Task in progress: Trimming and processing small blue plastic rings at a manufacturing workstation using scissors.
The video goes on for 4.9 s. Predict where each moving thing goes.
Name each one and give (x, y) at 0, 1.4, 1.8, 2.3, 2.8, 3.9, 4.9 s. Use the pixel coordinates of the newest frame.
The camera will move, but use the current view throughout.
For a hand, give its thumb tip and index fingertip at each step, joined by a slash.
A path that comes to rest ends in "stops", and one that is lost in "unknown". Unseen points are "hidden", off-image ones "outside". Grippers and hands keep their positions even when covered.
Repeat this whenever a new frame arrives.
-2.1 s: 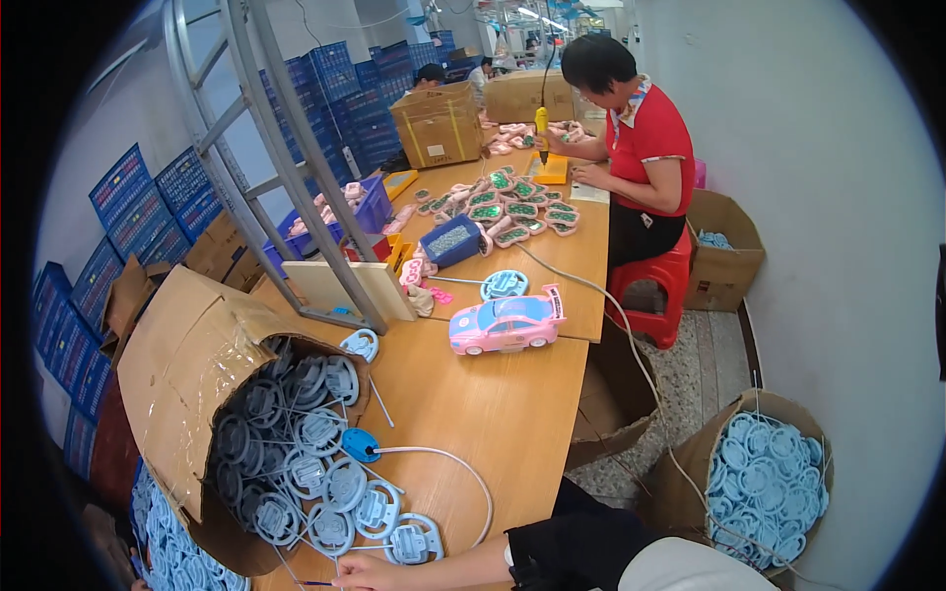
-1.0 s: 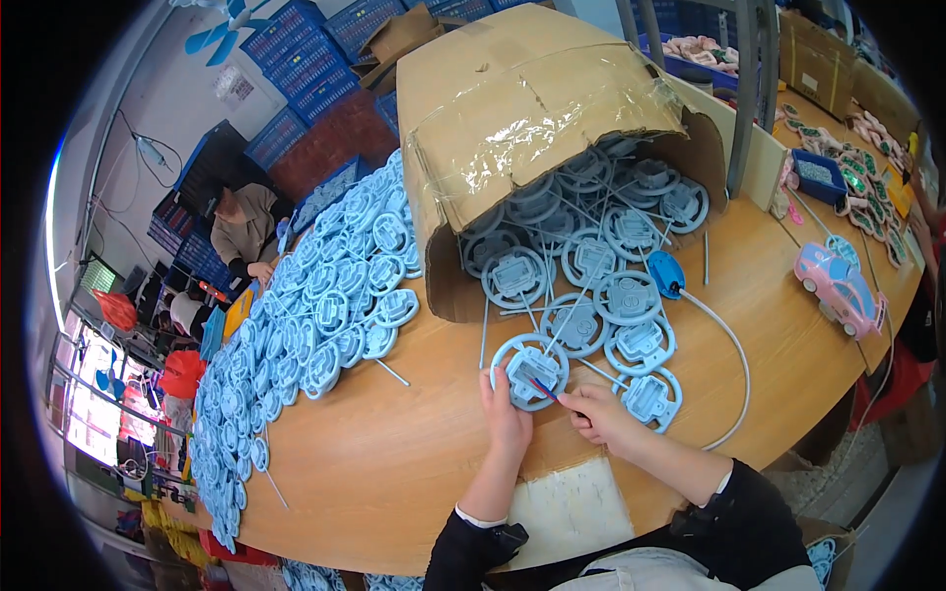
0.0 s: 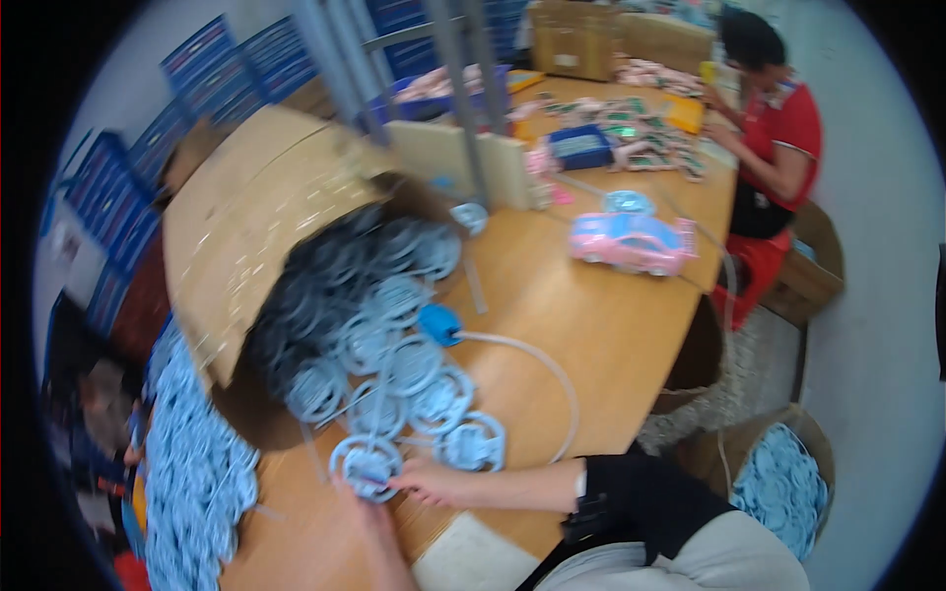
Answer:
left hand: (338, 474)/(350, 455) (338, 471)/(351, 455) (366, 477)/(360, 457) (377, 476)/(375, 458) (375, 477)/(375, 456) (371, 475)/(366, 457) (369, 476)/(360, 456)
right hand: (389, 477)/(403, 485) (391, 475)/(406, 483) (393, 469)/(411, 479) (402, 466)/(427, 475) (402, 468)/(421, 473) (395, 469)/(409, 480) (394, 471)/(409, 478)

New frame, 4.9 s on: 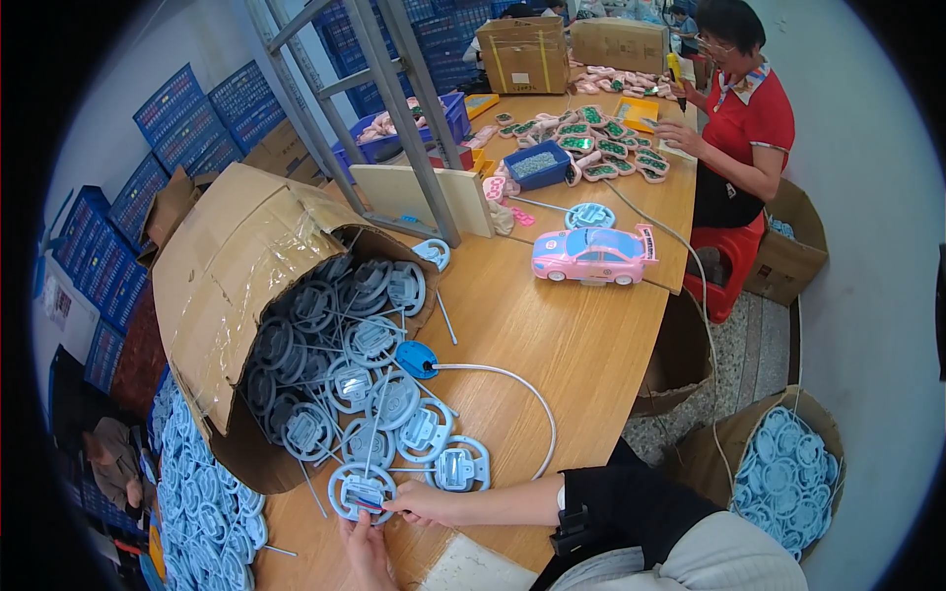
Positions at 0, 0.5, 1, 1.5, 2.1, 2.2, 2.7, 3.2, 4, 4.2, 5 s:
thin red and blue hand tool: (372, 504) (375, 514) (390, 524) (390, 520) (365, 479) (380, 478) (373, 462) (372, 480) (376, 547) (381, 547) (380, 517)
light blue plastic wheel with antenna: (362, 493) (348, 508) outside hidden hidden hidden hidden hidden hidden hidden hidden
light blue plastic wheel with antenna: (368, 445) (368, 445) (368, 445) (368, 445) (368, 445) (368, 445) (364, 470) (403, 559) (375, 575) (370, 546) (370, 506)
left hand: (363, 511)/(352, 493) (351, 529)/(343, 516) outside (238, 561)/(241, 559) (364, 497)/(353, 490) (397, 465)/(376, 445) (363, 485)/(349, 467) (401, 531)/(392, 519) (358, 572)/(356, 563) (341, 555)/(348, 546) (333, 504)/(345, 501)
right hand: (385, 504)/(400, 510) (385, 512)/(408, 515) (407, 519)/(419, 513) (405, 512)/(417, 507) (383, 478)/(400, 482) (392, 467)/(408, 473) (386, 458)/(406, 464) (386, 477)/(406, 479) (389, 533)/(404, 529) (398, 538)/(413, 532) (393, 512)/(410, 511)

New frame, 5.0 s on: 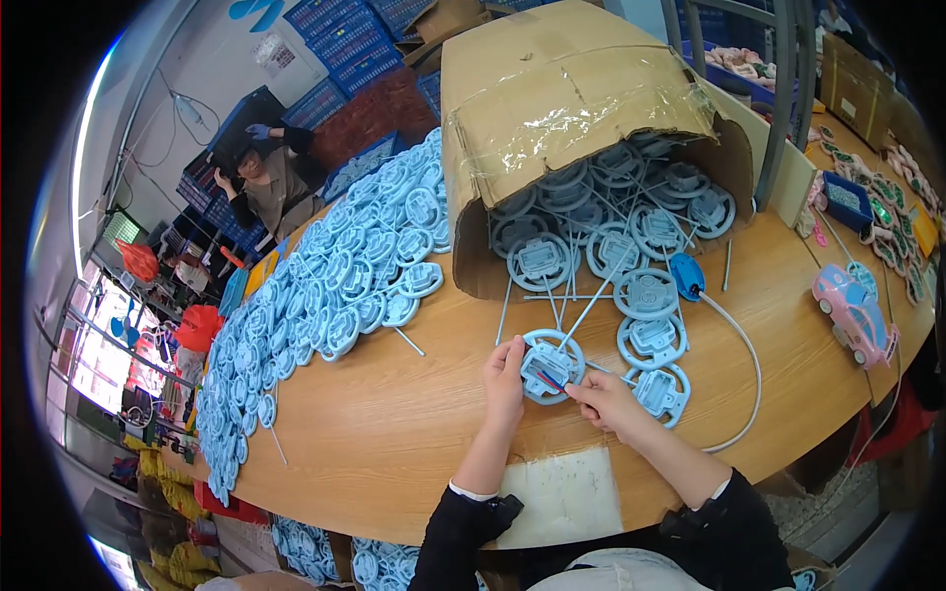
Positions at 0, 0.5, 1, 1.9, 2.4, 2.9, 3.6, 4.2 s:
left hand: (516, 340)/(528, 345) (522, 343)/(532, 348) (519, 345)/(532, 353) (510, 342)/(524, 357) (511, 342)/(524, 357) (534, 392)/(530, 352) (540, 395)/(534, 350) (542, 395)/(537, 354)
right hand: (571, 387)/(585, 398) (570, 392)/(584, 402) (562, 393)/(565, 398) stops

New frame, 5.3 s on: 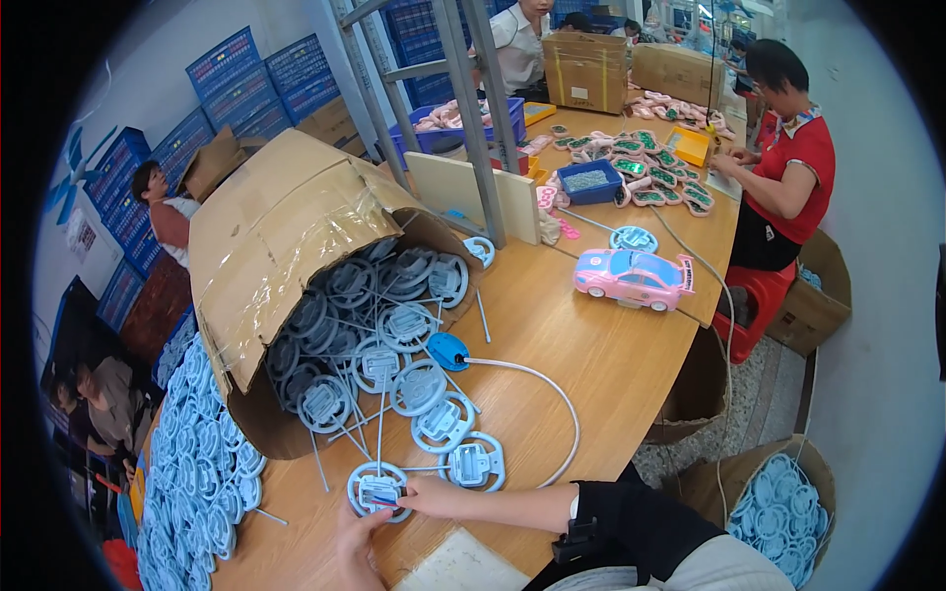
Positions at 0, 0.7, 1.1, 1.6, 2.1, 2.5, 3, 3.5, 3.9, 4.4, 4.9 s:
thin red and blue hand tool: (387, 501) (392, 498) (403, 522) (395, 516) (397, 515) (399, 514) (393, 449) (411, 396) (403, 406) (380, 464) (379, 488)
light blue plastic wheel with antenna: (380, 492) (378, 491) (356, 585) (211, 489) hidden hidden hidden hidden hidden hidden hidden
light blue plastic wheel with antenna: (417, 387) (417, 387) (417, 387) (417, 387) (417, 387) (417, 387) (417, 387) (418, 386) (390, 455) (390, 484) (393, 498)
left hand: (393, 515)/(370, 482) (391, 509)/(370, 482) outside/(341, 575) (222, 505)/(215, 499) outside/(206, 551) outside (310, 445)/(314, 442) (416, 387)/(399, 388) (375, 468)/(369, 455) (374, 471)/(365, 468) (368, 489)/(380, 474)
right hand: (397, 503)/(413, 503) (397, 502)/(411, 501) (417, 521)/(433, 519) (413, 514)/(431, 510) (415, 524)/(407, 520) (408, 521)/(420, 519) (400, 462)/(412, 466) (417, 412)/(429, 421) (410, 422)/(419, 430) (390, 470)/(404, 477) (386, 492)/(401, 496)

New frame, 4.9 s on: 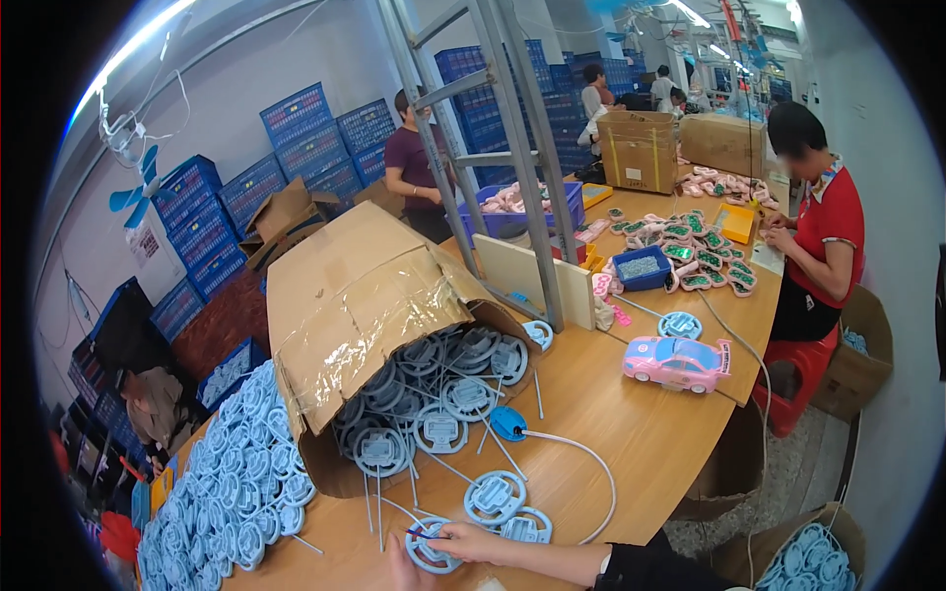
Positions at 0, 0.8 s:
right hand: (429, 539)/(442, 544) (448, 540)/(456, 549)

